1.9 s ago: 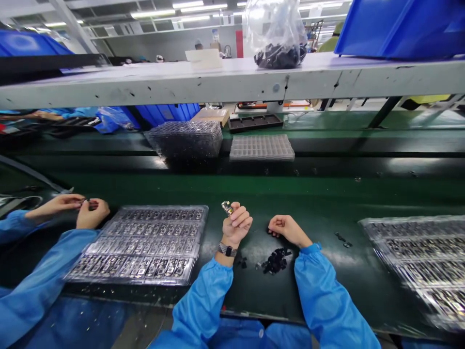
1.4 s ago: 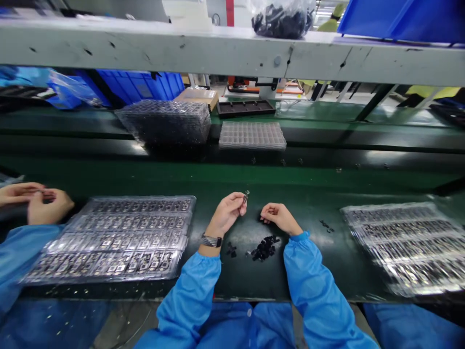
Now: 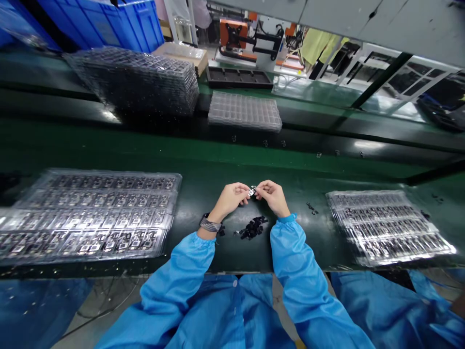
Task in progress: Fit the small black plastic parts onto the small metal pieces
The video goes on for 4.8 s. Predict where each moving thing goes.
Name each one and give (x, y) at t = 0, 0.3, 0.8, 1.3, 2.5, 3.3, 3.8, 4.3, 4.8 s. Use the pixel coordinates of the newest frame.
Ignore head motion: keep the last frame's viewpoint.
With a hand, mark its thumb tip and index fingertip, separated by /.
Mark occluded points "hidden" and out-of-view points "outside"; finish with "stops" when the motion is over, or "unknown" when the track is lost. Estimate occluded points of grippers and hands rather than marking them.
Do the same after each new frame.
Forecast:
small silver metal piece: (251, 191) (252, 193) (250, 193) (140, 234) hidden hidden hidden hidden hidden
small silver metal piece: hidden hidden hidden hidden hidden hidden (239, 166) (246, 197) (247, 193)
left hand: (250, 193)/(249, 193) (250, 194)/(249, 193) (251, 195)/(251, 194) (151, 231)/(145, 232) (225, 176)/(225, 177) (242, 141)/(239, 138) (241, 167)/(238, 165) (249, 196)/(251, 197) (252, 196)/(254, 198)
right hand: (255, 189)/(258, 190) (257, 188)/(258, 186) (255, 188)/(255, 194) (256, 186)/(256, 191) (250, 217)/(248, 213) (255, 213)/(251, 212) (250, 209)/(249, 208) (256, 195)/(254, 196) (254, 193)/(254, 194)

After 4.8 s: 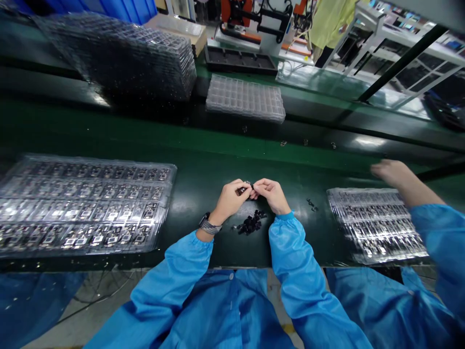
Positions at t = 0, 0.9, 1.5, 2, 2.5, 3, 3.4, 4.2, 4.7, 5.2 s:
small silver metal piece: (246, 187) (246, 188) (246, 188) (247, 188) (243, 190) (240, 188) (237, 193) (248, 187) stops
left hand: (251, 190)/(253, 192) (250, 189)/(252, 192) (249, 190)/(252, 193) (249, 191)/(253, 194) (247, 191)/(250, 193) (248, 189)/(249, 190) (239, 195)/(246, 194) (251, 194)/(252, 185) stops

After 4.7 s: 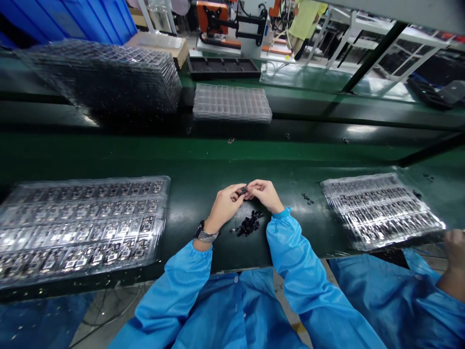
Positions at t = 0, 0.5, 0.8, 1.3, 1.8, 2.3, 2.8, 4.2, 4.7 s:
small silver metal piece: (243, 191) (244, 190) (244, 193) (228, 183) (204, 188) (145, 242) (113, 237) hidden hidden
left hand: (243, 196)/(247, 187) (245, 196)/(246, 186) (247, 198)/(249, 188) (231, 189)/(235, 176) (203, 184)/(206, 175) (147, 250)/(154, 221) (127, 240)/(120, 232) unknown
right hand: (246, 190)/(248, 190) (248, 190)/(248, 191) (246, 191)/(248, 194) (254, 177)/(250, 187) (251, 181)/(249, 188) (246, 187)/(249, 190) (245, 189)/(247, 192) (242, 195)/(240, 196) (249, 189)/(246, 190)

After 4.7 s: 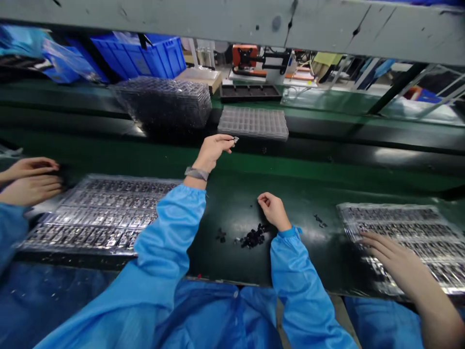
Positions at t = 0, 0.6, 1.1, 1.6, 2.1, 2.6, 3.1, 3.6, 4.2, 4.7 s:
small silver metal piece: (235, 141) (240, 192) (237, 192) (241, 195) (245, 199) (248, 201) stops
left hand: (233, 146)/(232, 143) (242, 197)/(244, 190) (241, 196)/(241, 190) (244, 200)/(244, 193) (248, 204)/(249, 196) (250, 207)/(251, 199) (251, 208)/(253, 200) stops

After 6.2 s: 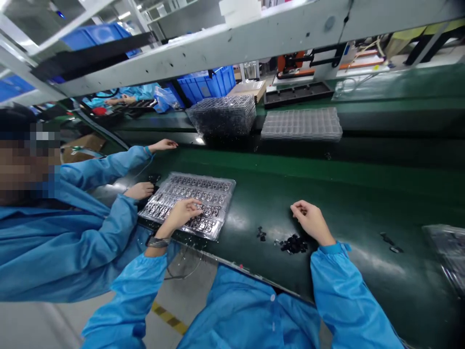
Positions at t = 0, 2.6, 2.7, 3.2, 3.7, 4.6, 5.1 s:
small silver metal piece: hidden (269, 174) (272, 177) (288, 193) (290, 195) (292, 198) (291, 199)
left hand: (207, 211)/(201, 206) (269, 182)/(269, 174) (271, 186)/(271, 179) (288, 197)/(290, 192) (291, 199)/(291, 195) (290, 200)/(296, 195) (289, 201)/(295, 197)
right hand: (290, 206)/(292, 211) (291, 222)/(291, 217) (294, 218)/(293, 212) (304, 197)/(304, 197) (304, 197)/(306, 197) (296, 197)/(296, 200) (297, 201)/(296, 201)

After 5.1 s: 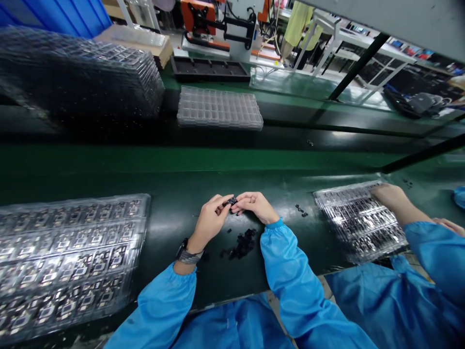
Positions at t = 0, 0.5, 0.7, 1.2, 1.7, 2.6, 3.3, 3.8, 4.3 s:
left hand: (230, 205)/(235, 197) (231, 207)/(237, 200) (232, 208)/(237, 200) (236, 206)/(233, 197) (235, 208)/(234, 199) (60, 265)/(38, 265) (68, 265)/(46, 269) (60, 291)/(55, 289) unknown
right hand: (238, 204)/(237, 202) (237, 205)/(237, 203) (237, 205)/(236, 202) (235, 202)/(235, 204) (235, 203)/(236, 205) (239, 196)/(237, 199) (238, 197)/(238, 200) (234, 220)/(233, 219) (229, 227)/(227, 229)

